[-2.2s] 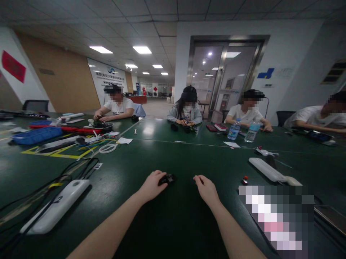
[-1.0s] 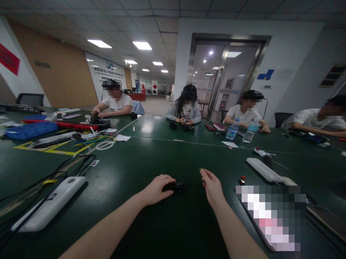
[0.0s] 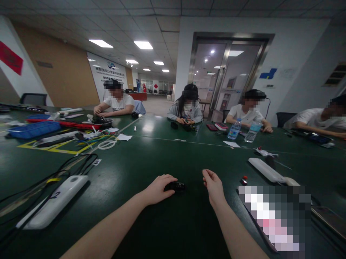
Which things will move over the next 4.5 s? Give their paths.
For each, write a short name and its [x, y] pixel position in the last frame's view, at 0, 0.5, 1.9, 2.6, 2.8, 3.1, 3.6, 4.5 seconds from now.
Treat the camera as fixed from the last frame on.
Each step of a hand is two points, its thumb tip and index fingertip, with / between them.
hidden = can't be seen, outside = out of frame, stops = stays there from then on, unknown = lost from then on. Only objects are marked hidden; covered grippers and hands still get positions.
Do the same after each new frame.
small black computer mouse: [176, 187] [175, 186] [169, 178] [120, 162] stops
left hand: [173, 192]/[178, 181] [173, 193]/[178, 182] [165, 182]/[172, 179] [120, 163]/[118, 160] [119, 163]/[119, 160] [119, 163]/[118, 160] [119, 163]/[119, 161] [119, 163]/[116, 160]
right hand: [203, 170]/[203, 169] [181, 188]/[178, 183] [184, 185]/[182, 182] [199, 179]/[196, 176] [197, 181]/[194, 177] stops

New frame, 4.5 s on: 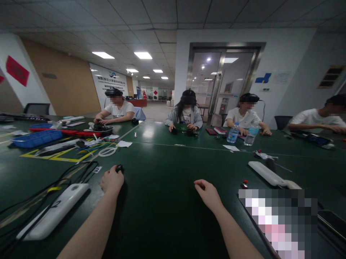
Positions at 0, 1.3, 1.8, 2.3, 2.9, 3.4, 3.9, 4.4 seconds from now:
left hand: [120, 170]/[116, 167] [121, 171]/[113, 170] [121, 171]/[113, 171] [121, 171]/[113, 172] [121, 171]/[111, 175] [121, 172]/[112, 174] [121, 172]/[111, 173] [129, 172]/[122, 172]

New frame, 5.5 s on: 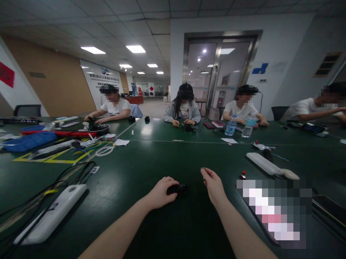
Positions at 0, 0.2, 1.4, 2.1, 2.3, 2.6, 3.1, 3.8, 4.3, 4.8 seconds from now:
small black computer mouse: [176, 189] [177, 190] [176, 190] [175, 189] [175, 189] [175, 189] [175, 190] [136, 168] [121, 169] [120, 169]
left hand: [176, 195]/[180, 185] [176, 195]/[180, 185] [176, 195]/[181, 185] [175, 196]/[178, 188] [175, 196]/[178, 188] [175, 195]/[178, 189] [175, 195]/[180, 190] [136, 170]/[138, 166] [120, 170]/[119, 166] [119, 170]/[118, 167]
right hand: [201, 169]/[201, 168] [205, 169]/[207, 170] [182, 195]/[178, 188] [182, 195]/[177, 190] [182, 194]/[178, 189] [182, 195]/[178, 190] [181, 196]/[178, 191] [196, 179]/[193, 176] stops

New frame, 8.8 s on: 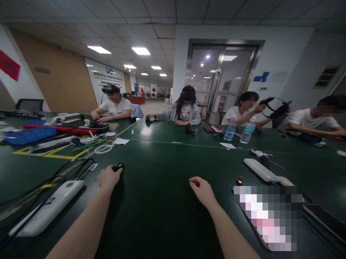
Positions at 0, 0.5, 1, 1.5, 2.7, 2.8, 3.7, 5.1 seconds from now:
small black computer mouse: [118, 168] [118, 168] [113, 169] [153, 175] [173, 190] stops
left hand: [121, 168]/[113, 166] [119, 168]/[114, 167] [116, 169]/[107, 169] [153, 179]/[153, 172] [171, 196]/[176, 184] stops
right hand: [192, 184]/[189, 181] [191, 184]/[189, 181] [192, 184]/[189, 181] [191, 184]/[188, 181] [202, 171]/[202, 172] [203, 171]/[202, 172] [200, 171]/[200, 171] [177, 196]/[172, 190]

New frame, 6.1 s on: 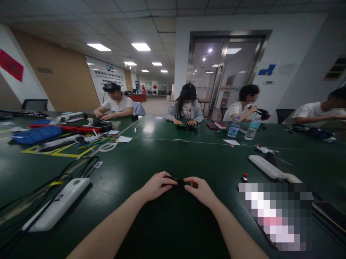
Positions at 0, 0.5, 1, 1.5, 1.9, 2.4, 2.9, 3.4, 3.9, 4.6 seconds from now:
small black computer mouse: [174, 181] [124, 164] stops
left hand: [170, 187]/[177, 184] [124, 164]/[122, 162] [122, 165]/[121, 162] [121, 165]/[120, 163] [118, 165]/[119, 163] [120, 164]/[119, 163] [120, 166]/[120, 163] [121, 166]/[121, 163] [121, 166]/[120, 162] [123, 166]/[117, 164]
right hand: [186, 187]/[183, 181] [195, 179]/[192, 176] stops

